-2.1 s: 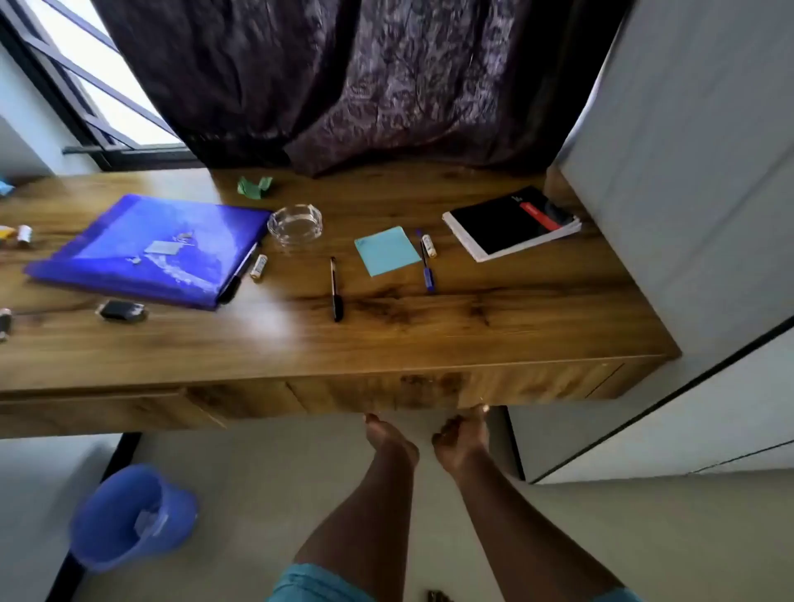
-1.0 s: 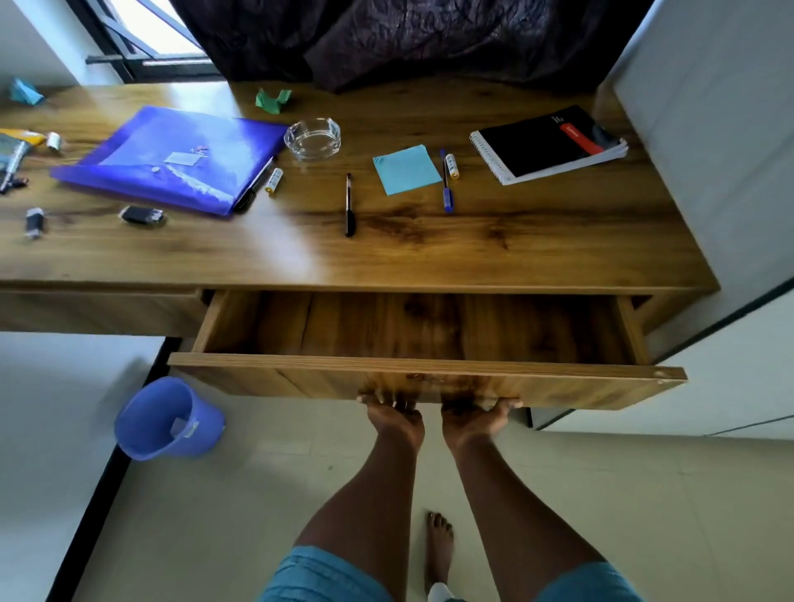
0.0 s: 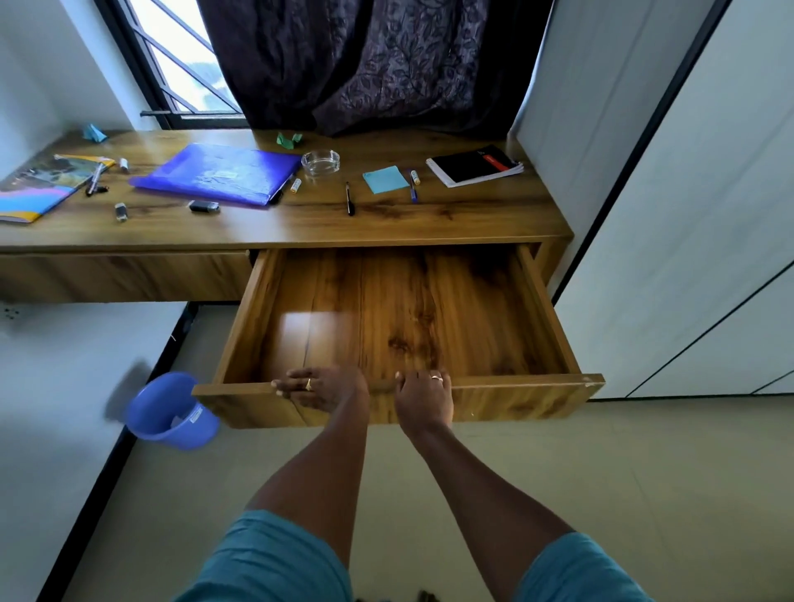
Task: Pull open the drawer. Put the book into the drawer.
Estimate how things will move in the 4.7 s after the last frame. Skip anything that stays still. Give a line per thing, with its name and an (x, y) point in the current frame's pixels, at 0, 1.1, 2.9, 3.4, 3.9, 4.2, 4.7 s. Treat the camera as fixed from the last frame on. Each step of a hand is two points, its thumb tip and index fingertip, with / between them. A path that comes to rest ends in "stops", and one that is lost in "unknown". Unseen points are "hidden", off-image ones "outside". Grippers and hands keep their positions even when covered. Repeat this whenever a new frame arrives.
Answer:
colorful book with orange edges: (47, 186) (47, 186) (117, 229) (110, 219) (119, 201) (164, 208) (301, 273)
left hand: (337, 368)/(285, 381) (333, 402)/(328, 413) (14, 190)/outside (1, 182)/outside (13, 185)/(14, 186) (70, 188)/(65, 183) (239, 253)/(242, 253)
right hand: (401, 373)/(411, 378) (371, 402)/(379, 410) (26, 189)/(47, 197) (37, 180)/(55, 190) (55, 177)/(75, 189) (124, 195)/(142, 204) (307, 280)/(322, 295)

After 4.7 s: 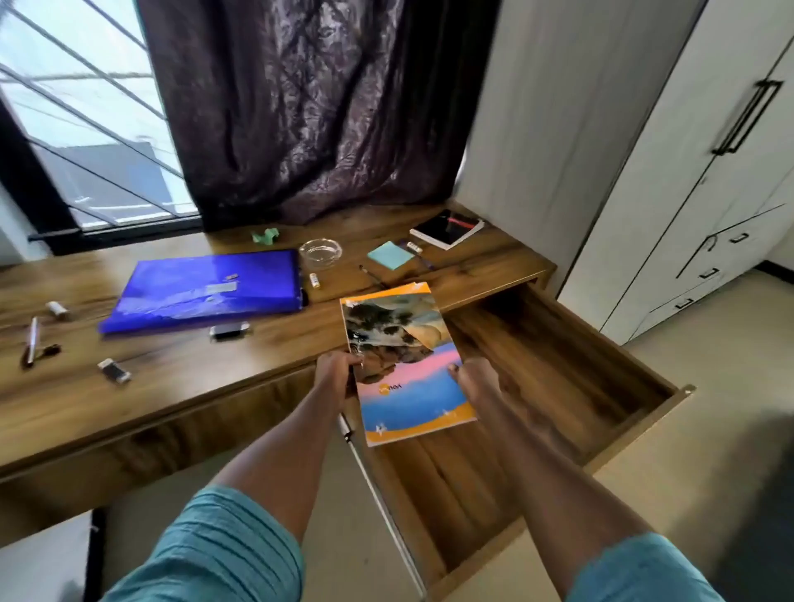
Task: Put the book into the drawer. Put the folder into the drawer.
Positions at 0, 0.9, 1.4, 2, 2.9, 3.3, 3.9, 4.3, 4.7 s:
colorful book with orange edges: (406, 362) (527, 403) (537, 406) (531, 400) stops
purple plastic folder: (211, 289) (211, 289) (211, 289) (211, 289) (217, 286) (219, 283) (184, 259) (208, 231) (375, 252)
left hand: (359, 364)/(366, 362) (509, 387)/(507, 389) (525, 383)/(519, 388) (489, 362)/(485, 368) (180, 305)/(178, 309) (172, 300)/(167, 301) (153, 274)/(109, 275) (183, 247)/(144, 232) (305, 287)/(299, 279)
right hand: (457, 364)/(460, 374) (588, 367)/(586, 366) (560, 376)/(559, 357) (521, 336)/(517, 338) (275, 307)/(272, 303) (271, 309)/(258, 294) (260, 294)/(248, 282) (298, 255)/(293, 255) (442, 271)/(437, 255)

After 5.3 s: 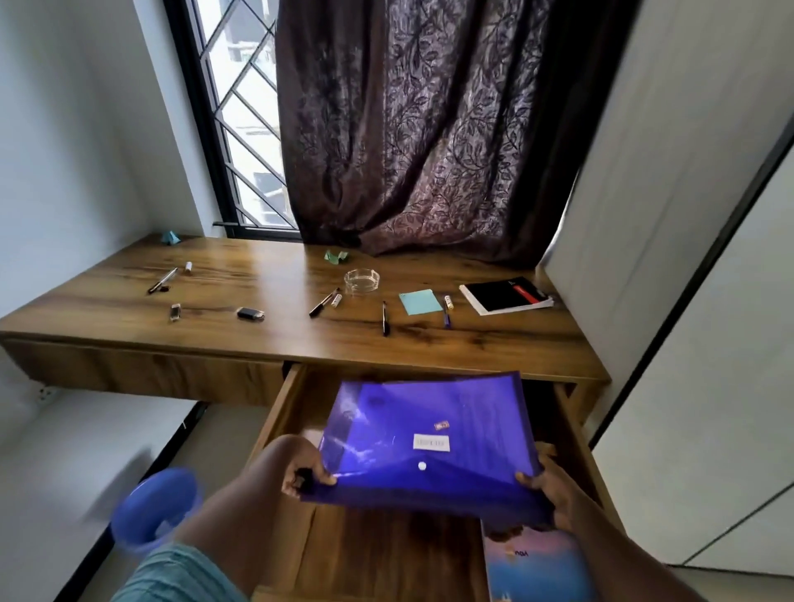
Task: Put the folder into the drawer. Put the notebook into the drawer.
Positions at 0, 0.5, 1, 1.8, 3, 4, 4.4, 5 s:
purple plastic folder: (428, 444) (397, 438) (378, 427) stops
black spiral notebook: (505, 295) (505, 295) (505, 295) (505, 295) (505, 294) (515, 389) (519, 479) (524, 521)
left hand: (327, 490)/(316, 484) (310, 456)/(296, 453) (358, 462)/(343, 433) (436, 400)/(423, 379) (488, 303)/(483, 302) (487, 361)/(497, 370) (483, 475)/(482, 471) (490, 513)/(488, 512)
right hand: (511, 479)/(515, 460) (467, 471)/(471, 454) (445, 450)/(460, 434) (460, 421)/(466, 410) (492, 315)/(500, 308) (534, 408)/(542, 384) (547, 503)/(543, 481) (559, 528)/(554, 523)

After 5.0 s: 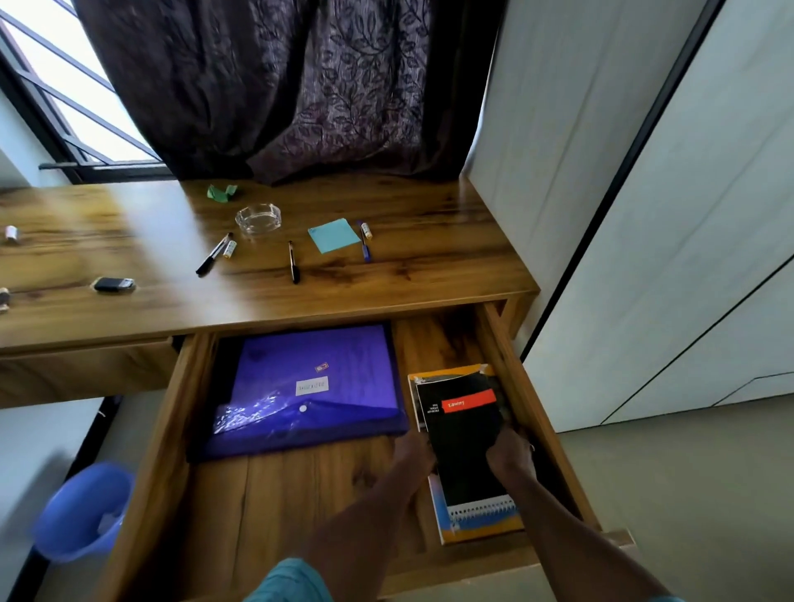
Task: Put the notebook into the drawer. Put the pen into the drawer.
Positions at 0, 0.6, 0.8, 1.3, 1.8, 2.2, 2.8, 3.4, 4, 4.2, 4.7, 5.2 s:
black spiral notebook: (466, 444) (470, 441) (483, 425) stops
black capped pen: (293, 262) (293, 262) (293, 262) (293, 262) (293, 262) (289, 252) (275, 313) (233, 499) (225, 515) (221, 522) stops
blue capped pen: (365, 245) (365, 245) (365, 245) (365, 245) (365, 245) (364, 235) (335, 291) (271, 457) (257, 504) (250, 509) (253, 526) (253, 526)
left hand: (431, 452)/(430, 448) (416, 436)/(415, 432) (364, 418)/(359, 405) (245, 335)/(254, 335) (288, 244)/(276, 248) (292, 257)/(285, 259) (270, 312)/(274, 325) (229, 483)/(233, 500) (206, 506)/(213, 504) (196, 512)/(205, 517) (183, 509)/(194, 513) (134, 397)/(142, 403)
right hand: (499, 448)/(494, 443) (453, 433)/(460, 406) (412, 418)/(413, 396) (341, 316)/(342, 305) (347, 248)/(354, 231) (354, 243)/(361, 243) (328, 313)/(326, 308) (268, 483)/(258, 495) (253, 506)/(255, 512) (250, 509)/(251, 516) (248, 503)/(256, 502) (183, 409)/(186, 408)

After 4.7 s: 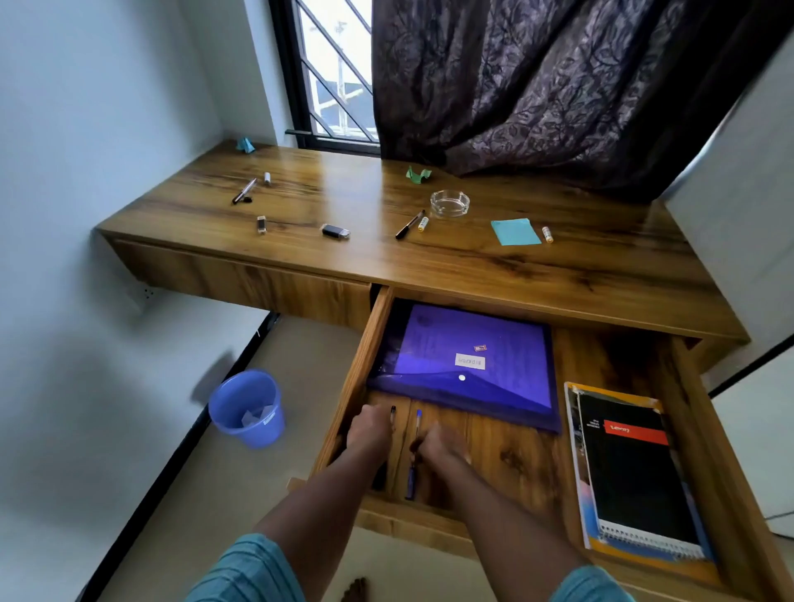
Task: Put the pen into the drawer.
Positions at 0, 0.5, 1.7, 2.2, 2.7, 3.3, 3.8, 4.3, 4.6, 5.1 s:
black capped pen: (244, 191) (244, 191) (249, 184) (257, 163) (329, 176) (320, 181) (323, 222) (390, 307) (418, 387) (450, 443)
black capped pen: (409, 225) (409, 225) (409, 225) (409, 225) (408, 221) (393, 217) (356, 231) (408, 305) (446, 384) (471, 432)
left hand: (379, 419)/(380, 426) (366, 319)/(364, 327) (240, 184)/(236, 188) (251, 166)/(247, 171) (325, 175)/(325, 183) (316, 181)/(316, 189) (319, 218)/(321, 225) (377, 301)/(379, 306) (404, 377)/(403, 376) (444, 434)/(445, 446)
right hand: (417, 437)/(419, 439) (388, 342)/(387, 342) (365, 209)/(367, 213) (378, 199)/(380, 201) (394, 206)/(401, 213) (386, 217)/(397, 219) (354, 237)/(367, 232) (415, 320)/(419, 319) (458, 397)/(457, 393) (483, 433)/(482, 438)

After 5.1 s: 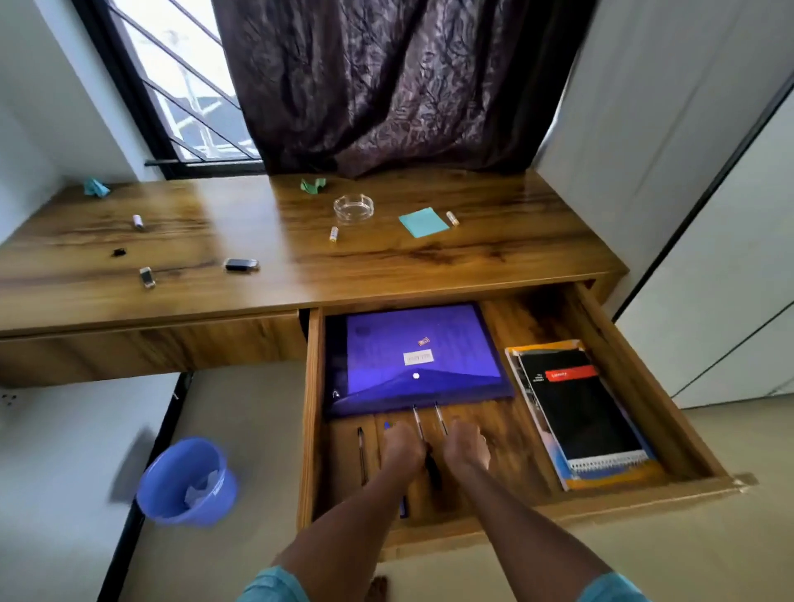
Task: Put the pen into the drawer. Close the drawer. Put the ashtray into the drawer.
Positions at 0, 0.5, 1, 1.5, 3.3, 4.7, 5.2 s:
wooden desk drawer: (484, 416) (484, 416) (484, 416) (469, 413) (447, 350) (448, 329) (448, 329)
black capped pen: (443, 428) (461, 439) (474, 467) (474, 467) hidden hidden hidden
left hand: (417, 439)/(421, 450) (425, 440)/(432, 447) (466, 461)/(459, 470) (494, 535)/(496, 498) (420, 317)/(421, 319) (270, 346)/(273, 338) (140, 377)/(153, 376)
right hand: (453, 425)/(452, 429) (467, 442)/(463, 444) (493, 442)/(491, 442) (524, 490)/(590, 473) (505, 305)/(514, 294) (346, 314)/(342, 314) (221, 309)/(219, 310)

